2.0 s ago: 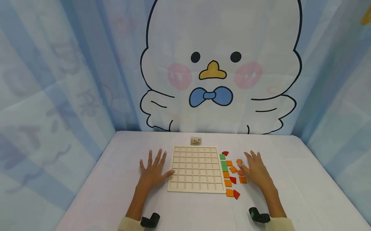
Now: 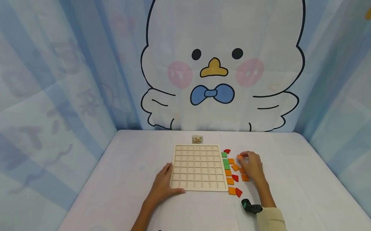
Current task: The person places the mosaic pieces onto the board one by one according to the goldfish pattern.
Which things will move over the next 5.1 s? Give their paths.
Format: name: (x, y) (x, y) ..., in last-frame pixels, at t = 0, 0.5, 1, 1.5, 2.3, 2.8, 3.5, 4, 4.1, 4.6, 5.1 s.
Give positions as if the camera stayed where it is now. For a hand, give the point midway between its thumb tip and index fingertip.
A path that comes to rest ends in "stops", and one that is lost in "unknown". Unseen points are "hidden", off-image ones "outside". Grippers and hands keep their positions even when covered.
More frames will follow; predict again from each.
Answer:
orange round mosaic piece: (239, 157) (220, 157) (196, 159) (184, 157) (178, 157) stops
right hand: (239, 156) (219, 156) (196, 158) (184, 155) (179, 156) (179, 156) (184, 154) (205, 152) (211, 152) (236, 162) (242, 170)

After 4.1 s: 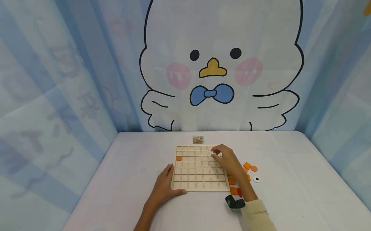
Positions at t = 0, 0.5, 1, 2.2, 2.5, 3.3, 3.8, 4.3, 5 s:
orange round mosaic piece: (245, 170) (245, 170) (244, 170) (240, 166) (230, 164) (198, 167) (183, 168) (179, 169) (179, 170)
right hand: (212, 153) (236, 162) (243, 170) (239, 166) (228, 164) (198, 166) (184, 167) (180, 168) (179, 168)

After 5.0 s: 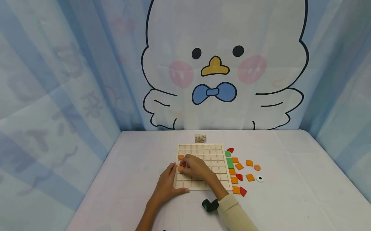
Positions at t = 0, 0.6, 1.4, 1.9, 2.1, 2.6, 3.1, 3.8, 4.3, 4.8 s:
right hand: (181, 167) (181, 168) (181, 167) (190, 162) (200, 158) (231, 153) (252, 161) (257, 167) (257, 167) (254, 165)

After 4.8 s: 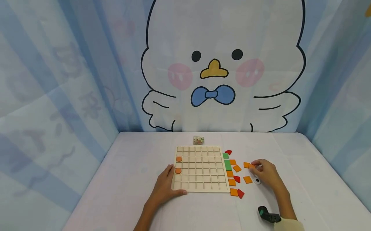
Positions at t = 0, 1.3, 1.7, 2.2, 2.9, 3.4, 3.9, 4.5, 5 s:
orange round mosaic piece: (252, 167) (202, 172) (190, 174) (186, 177) stops
right hand: (251, 167) (202, 171) (191, 173) (186, 176) (186, 177) (186, 177) (187, 175) (209, 166) (227, 155)

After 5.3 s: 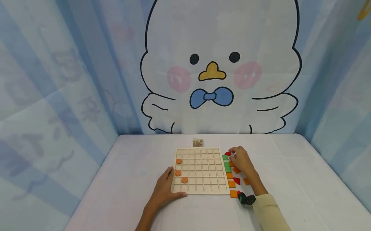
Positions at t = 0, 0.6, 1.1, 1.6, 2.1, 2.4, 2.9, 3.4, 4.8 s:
red quarter-circle mosaic piece: (228, 153) (228, 153) (229, 153) (224, 151) (201, 157) (194, 160) stops
right hand: (230, 154) (230, 152) (231, 153) (225, 150) (203, 155) (196, 158) (194, 160) (194, 160) (206, 155)

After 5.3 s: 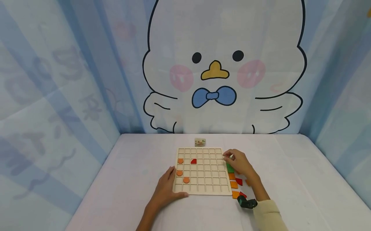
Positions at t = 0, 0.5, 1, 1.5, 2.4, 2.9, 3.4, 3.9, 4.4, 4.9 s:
orange square mosaic piece: (235, 164) (234, 164) (234, 163) (235, 163) (226, 159) (213, 160) (199, 164) (194, 167) stops
right hand: (224, 156) (234, 162) (234, 162) (235, 163) (226, 158) (213, 159) (200, 163) (194, 166) stops

